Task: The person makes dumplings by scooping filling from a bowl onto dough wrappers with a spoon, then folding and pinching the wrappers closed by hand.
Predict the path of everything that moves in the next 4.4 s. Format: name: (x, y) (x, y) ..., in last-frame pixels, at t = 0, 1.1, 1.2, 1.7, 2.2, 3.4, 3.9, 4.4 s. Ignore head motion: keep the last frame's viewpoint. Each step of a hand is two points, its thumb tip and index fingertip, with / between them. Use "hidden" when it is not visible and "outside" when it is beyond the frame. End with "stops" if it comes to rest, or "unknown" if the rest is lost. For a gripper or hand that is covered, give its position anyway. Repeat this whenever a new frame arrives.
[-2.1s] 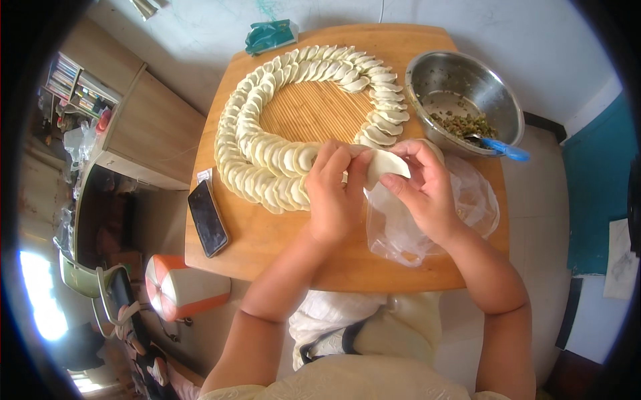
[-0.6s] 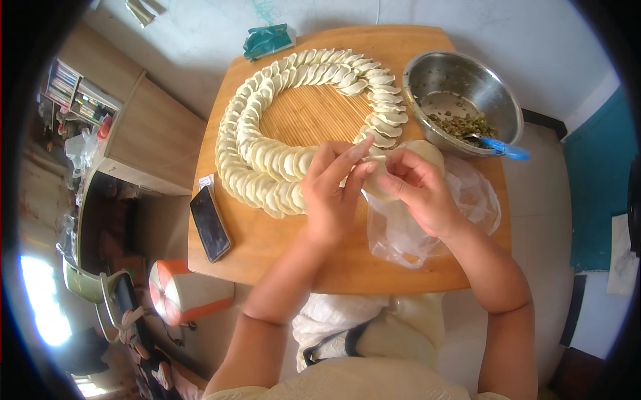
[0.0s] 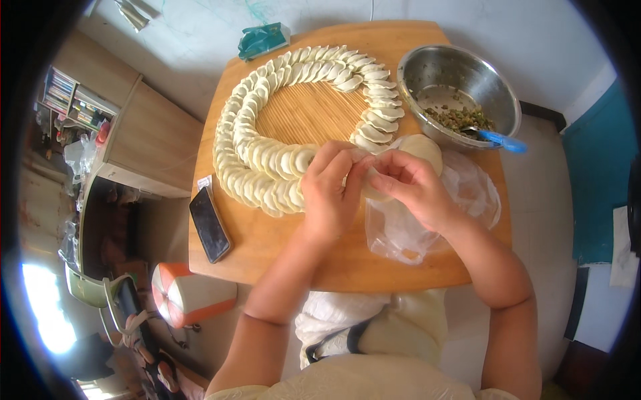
crescent-shaped dumpling: (373, 180) (394, 149) (393, 148) (395, 148) (393, 149) (370, 146) (382, 151) (388, 158)
left hand: (363, 161)/(366, 154) (376, 168)/(374, 181) (376, 168)/(374, 180) (383, 171)/(373, 182) (381, 171)/(369, 183) (370, 159)/(379, 147) (386, 163)/(394, 153) (392, 167)/(397, 150)
right hand: (374, 178)/(369, 174) (398, 154)/(391, 134) (395, 158)/(389, 136) (397, 153)/(390, 130) (395, 152)/(387, 133) (401, 161)/(410, 172) (405, 153)/(410, 156) (409, 148)/(407, 145)

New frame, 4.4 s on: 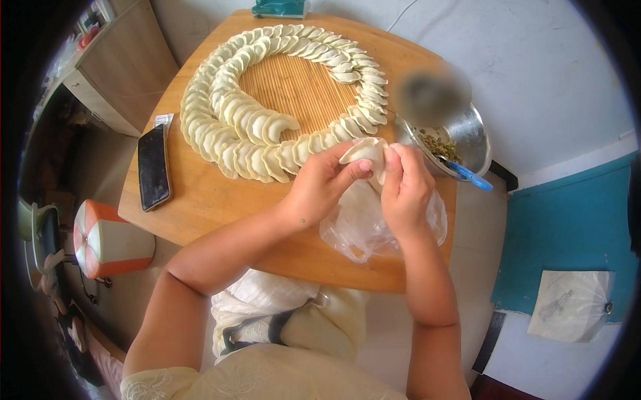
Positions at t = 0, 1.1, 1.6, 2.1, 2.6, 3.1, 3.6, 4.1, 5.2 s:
crescent-shaped dumpling: (367, 155) (372, 166) (373, 167) (369, 171) (374, 158) (368, 147) (362, 142) (364, 149) (373, 166)
left hand: (369, 164)/(376, 151) (373, 171)/(376, 172) (373, 174)/(372, 181) (372, 183)/(366, 184) (365, 155)/(377, 152) (360, 150)/(370, 144) (356, 146)/(366, 138) (358, 150)/(367, 143) (372, 175)/(368, 182)
right hand: (389, 153)/(389, 150) (388, 156)/(391, 157) (383, 160)/(386, 160) (373, 165)/(377, 164) (404, 155)/(397, 161) (380, 159)/(382, 176) (369, 166)/(369, 178) (377, 160)/(383, 174) (379, 161)/(383, 160)

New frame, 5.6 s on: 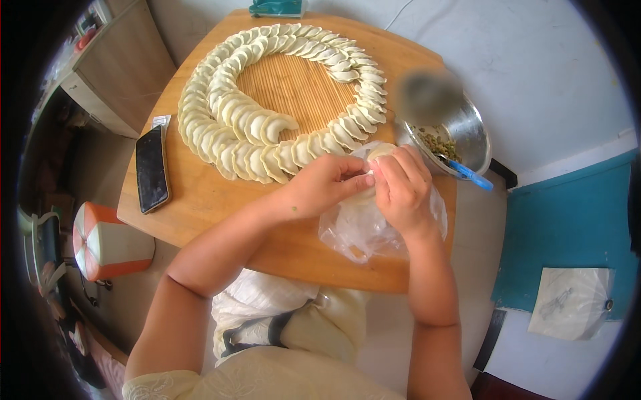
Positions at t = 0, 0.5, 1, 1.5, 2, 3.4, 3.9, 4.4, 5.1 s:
crescent-shaped dumpling: (371, 172) (373, 164) (388, 166) (298, 131) (293, 126) stops
round dough wrapper: hidden hidden hidden hidden hidden (375, 176) (385, 163) (394, 165) (376, 181)
left hand: (368, 181)/(366, 183) (366, 175)/(376, 151) (391, 219)/(388, 143) (380, 230)/(400, 214) (382, 228)/(399, 210) (352, 176)/(379, 167) (360, 180)/(373, 163) (358, 165)/(366, 153) (375, 185)/(383, 169)
right hand: (373, 165)/(383, 170) (358, 172)/(377, 124) (371, 161)/(372, 130) (310, 129)/(291, 126) (312, 120)/(294, 114) (356, 108)/(339, 84) (381, 191)/(389, 176) (392, 178)/(397, 173) (382, 181)/(376, 177)

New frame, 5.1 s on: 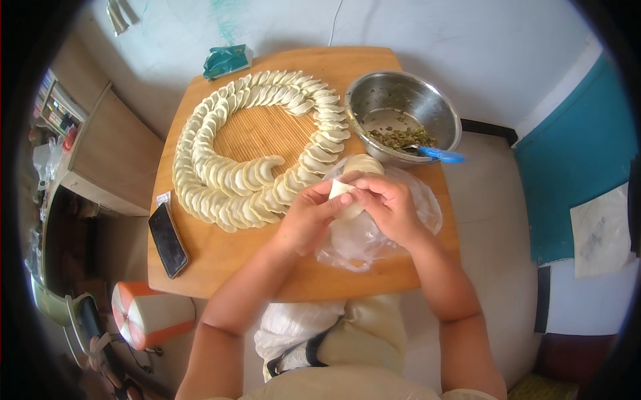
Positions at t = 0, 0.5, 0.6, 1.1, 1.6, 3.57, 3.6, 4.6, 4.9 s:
round dough wrapper: (344, 195) (339, 201) (336, 198) (341, 206) (345, 208) (335, 163) (333, 162) (295, 149) (298, 148)
blue-handled metal spoon: (432, 153) (432, 153) (432, 153) (432, 136) (445, 128) (391, 139) (390, 140) (324, 182) (336, 159)
left hand: (349, 198)/(356, 180) (340, 185)/(355, 174) (333, 181)/(351, 170) (355, 201)/(356, 190) (345, 195)/(353, 192) (300, 142)/(348, 139) (298, 141)/(347, 138) (258, 134)/(308, 133) (262, 131)/(310, 127)
right hand: (355, 192)/(350, 190) (348, 198)/(352, 200) (347, 196)/(352, 195) (418, 143)/(426, 136) (442, 118)/(452, 124) (418, 123)/(413, 133) (414, 126)/(410, 136) (330, 210)/(327, 200) (347, 187)/(342, 175)

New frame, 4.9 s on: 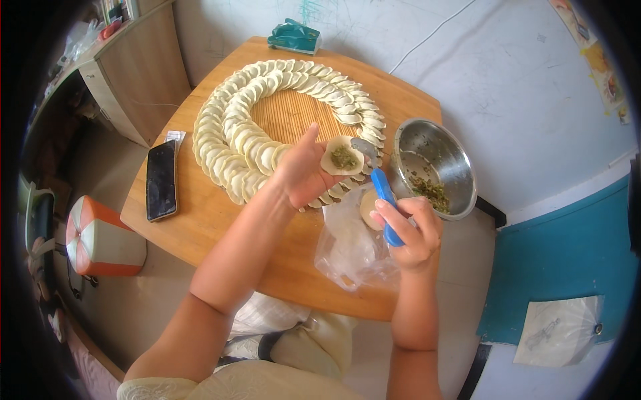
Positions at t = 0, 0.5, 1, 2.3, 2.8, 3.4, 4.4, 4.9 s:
round dough wrapper: (343, 157) (345, 161) (351, 169) (356, 174) (358, 174) (359, 174) (356, 169) (356, 168)
blue-handled metal spoon: (381, 185) (374, 190) (414, 192) (411, 194) (406, 187) (415, 188) (414, 185) (406, 189)
left hand: (311, 123)/(353, 142) (318, 122)/(365, 149) (331, 126)/(371, 160) (335, 127)/(378, 163) (334, 127)/(377, 164) (333, 127)/(377, 162) (332, 129)/(375, 157) (329, 127)/(373, 154)
right hand: (375, 212)/(381, 201) (380, 213)/(379, 203) (438, 206)/(436, 195) (434, 202)/(430, 193) (425, 194)/(422, 186) (436, 199)/(444, 192) (427, 197)/(431, 191) (425, 199)/(429, 192)

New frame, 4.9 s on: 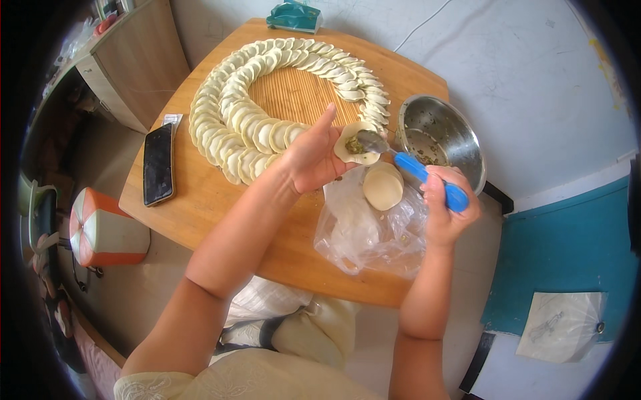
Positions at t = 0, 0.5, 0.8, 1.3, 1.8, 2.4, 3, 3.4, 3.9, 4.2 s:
blue-handled metal spoon: (412, 166) (411, 163) (421, 160) (408, 161) (405, 164) (410, 163) (396, 165) (415, 160) (411, 161) (421, 158)
right hand: (432, 177)/(436, 170) (431, 172)/(429, 166) (440, 170)/(442, 167) (410, 176)/(422, 168) (415, 174)/(425, 169) (418, 175)/(428, 170) (404, 190)/(402, 180) (428, 176)/(434, 169) (426, 171)/(429, 165) (441, 168)/(441, 161)

